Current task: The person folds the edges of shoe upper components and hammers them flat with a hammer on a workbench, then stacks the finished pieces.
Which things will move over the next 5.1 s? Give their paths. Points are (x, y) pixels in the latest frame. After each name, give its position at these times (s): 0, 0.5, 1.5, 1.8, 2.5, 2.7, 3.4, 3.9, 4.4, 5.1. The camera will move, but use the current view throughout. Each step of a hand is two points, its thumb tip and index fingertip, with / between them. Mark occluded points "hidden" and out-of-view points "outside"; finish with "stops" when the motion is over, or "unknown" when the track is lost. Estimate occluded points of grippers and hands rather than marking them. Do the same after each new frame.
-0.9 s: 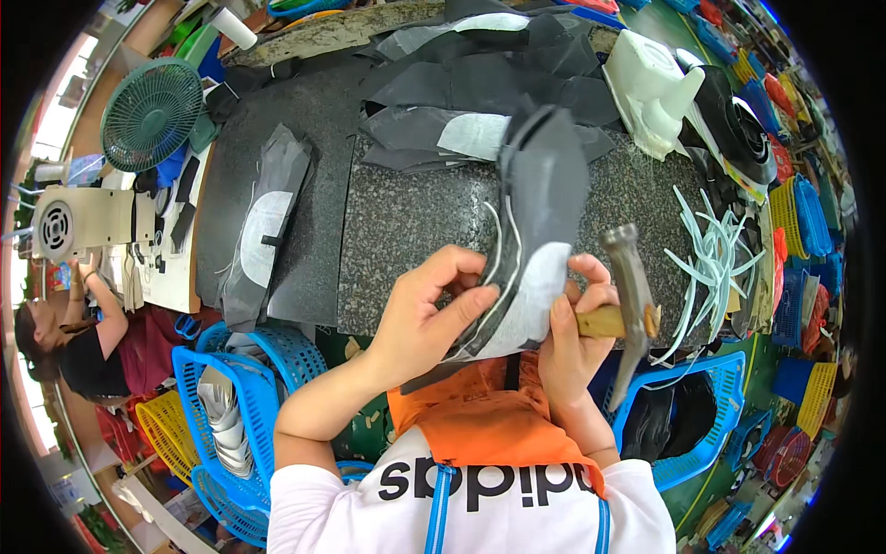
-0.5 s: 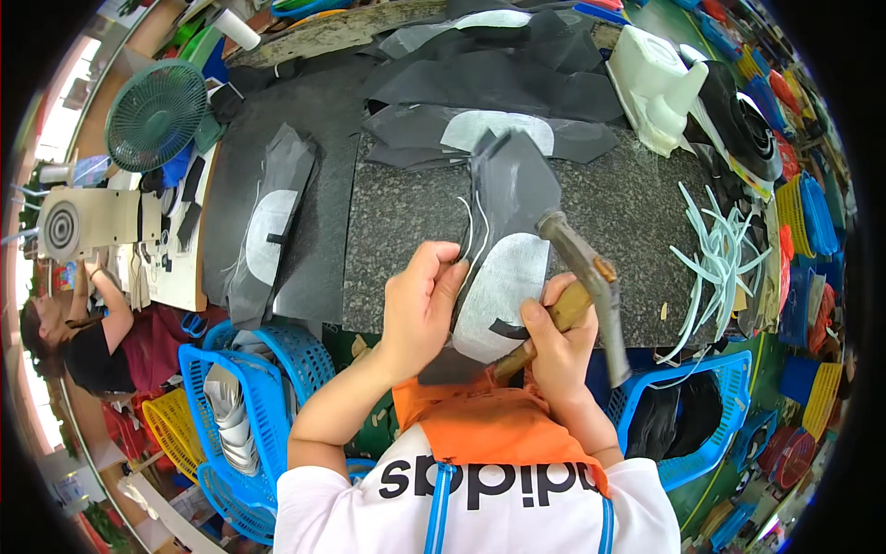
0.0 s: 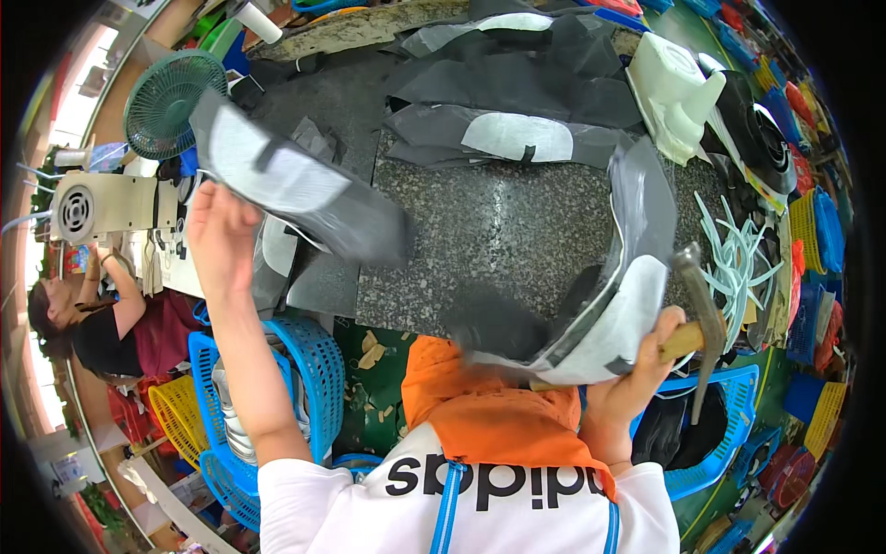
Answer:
hammer with wooden handle: (700, 332) (688, 327) (588, 315) (591, 316) (567, 313) (562, 316) (604, 291) (612, 287) (591, 302) (552, 295)
gray shoe upper with white patch: (616, 316) (599, 319) (475, 304) (464, 305) (464, 316) (464, 320) (532, 310) (553, 300) (547, 306) (529, 313)
gray shoe upper with white patch: (284, 180) (295, 221) stops
left hand: (219, 196)/(221, 187) (291, 207)/(283, 178) (531, 299)/(526, 282) (536, 297)/(547, 285) (508, 302)/(513, 293) (508, 312)/(509, 302) (536, 287)/(549, 278) (556, 277)/(565, 269) (532, 284)/(542, 275) (495, 302)/(502, 293)
right hand: (632, 336)/(645, 322) (626, 333)/(640, 324) (588, 332)/(590, 312) (588, 331)/(594, 315) (577, 318)/(585, 307) (568, 317)/(578, 309) (606, 298)/(618, 290) (616, 295)/(624, 281) (593, 306)/(603, 298) (558, 307)/(567, 299)

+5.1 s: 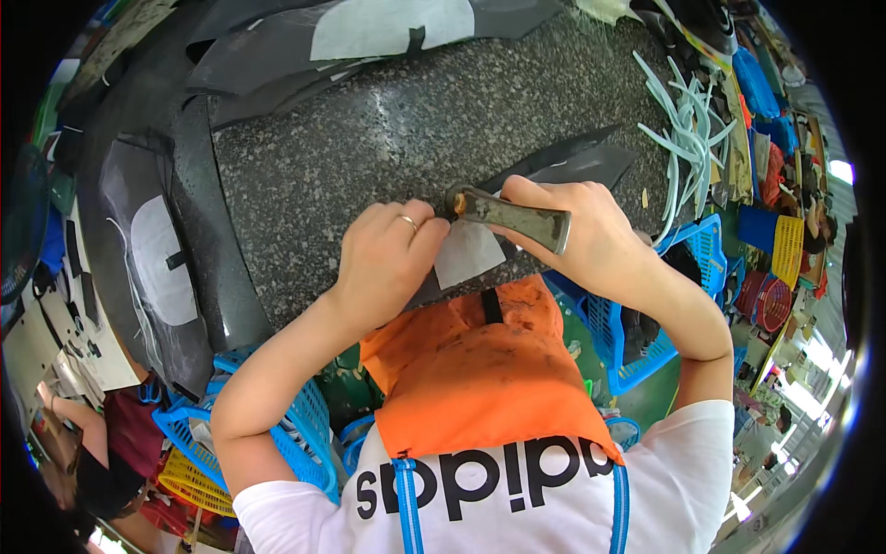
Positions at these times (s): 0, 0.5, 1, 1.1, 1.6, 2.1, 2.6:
hammer with wooden handle: (503, 215) (467, 256) (427, 278) (427, 266) (416, 252) (669, 189) (557, 135)
gray shoe upper with white patch: (473, 238) (486, 232) (476, 221) (475, 216) (481, 202) outside outside
left hand: (430, 241)/(435, 231) (396, 263)/(398, 253) (372, 280)/(367, 268) (359, 281)/(349, 267) (372, 302)/(364, 276) (436, 46)/outside (165, 221)/(142, 223)
right hand: (515, 228)/(523, 215) (467, 254)/(494, 237) (443, 268)/(453, 253) (445, 266)/(450, 256) (430, 261)/(441, 247) (635, 206)/(635, 164) (537, 171)/(533, 152)

